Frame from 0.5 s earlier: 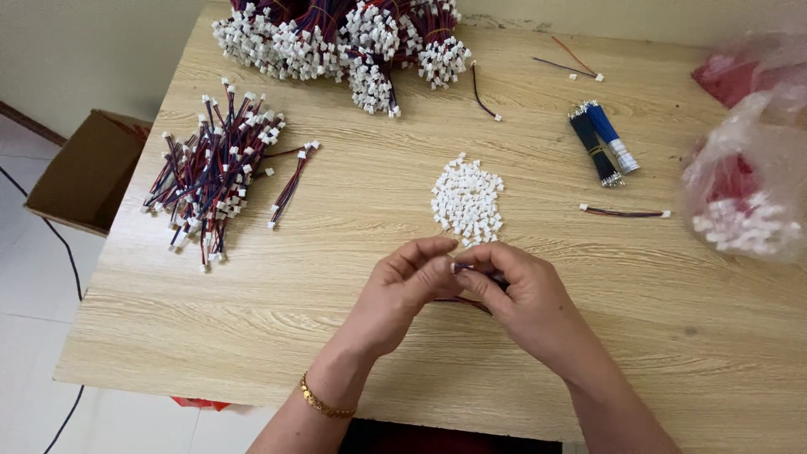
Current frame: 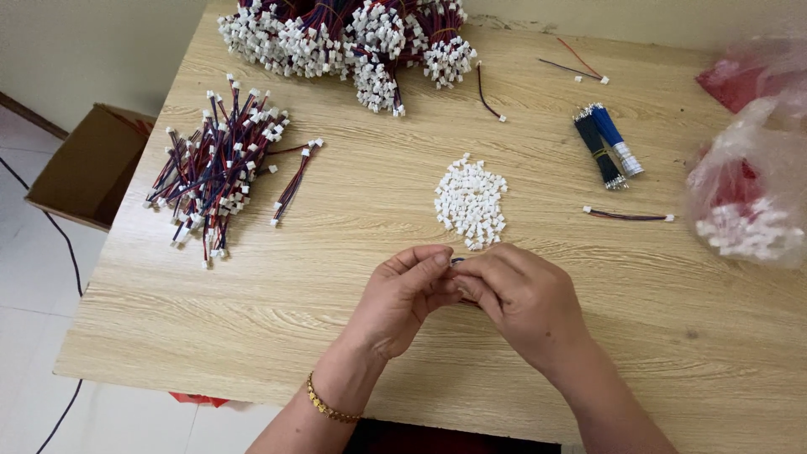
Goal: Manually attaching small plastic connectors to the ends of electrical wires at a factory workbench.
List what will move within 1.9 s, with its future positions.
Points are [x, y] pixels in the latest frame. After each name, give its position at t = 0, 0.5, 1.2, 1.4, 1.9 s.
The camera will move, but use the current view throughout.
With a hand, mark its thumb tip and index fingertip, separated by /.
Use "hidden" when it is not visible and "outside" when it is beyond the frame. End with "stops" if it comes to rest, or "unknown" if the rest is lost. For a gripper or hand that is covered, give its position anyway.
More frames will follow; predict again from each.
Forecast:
short colored wires with white connector: [459, 262] [465, 265] [468, 267] [466, 268] [453, 280]
left hand: [441, 258]/[448, 253] [448, 261]/[455, 253] [456, 267]/[461, 258] [455, 266]/[461, 257] [449, 283]/[457, 272]
right hand: [457, 275]/[455, 267] [468, 272]/[475, 276] [471, 270]/[478, 277] [468, 273]/[473, 275] [457, 284]/[455, 293]

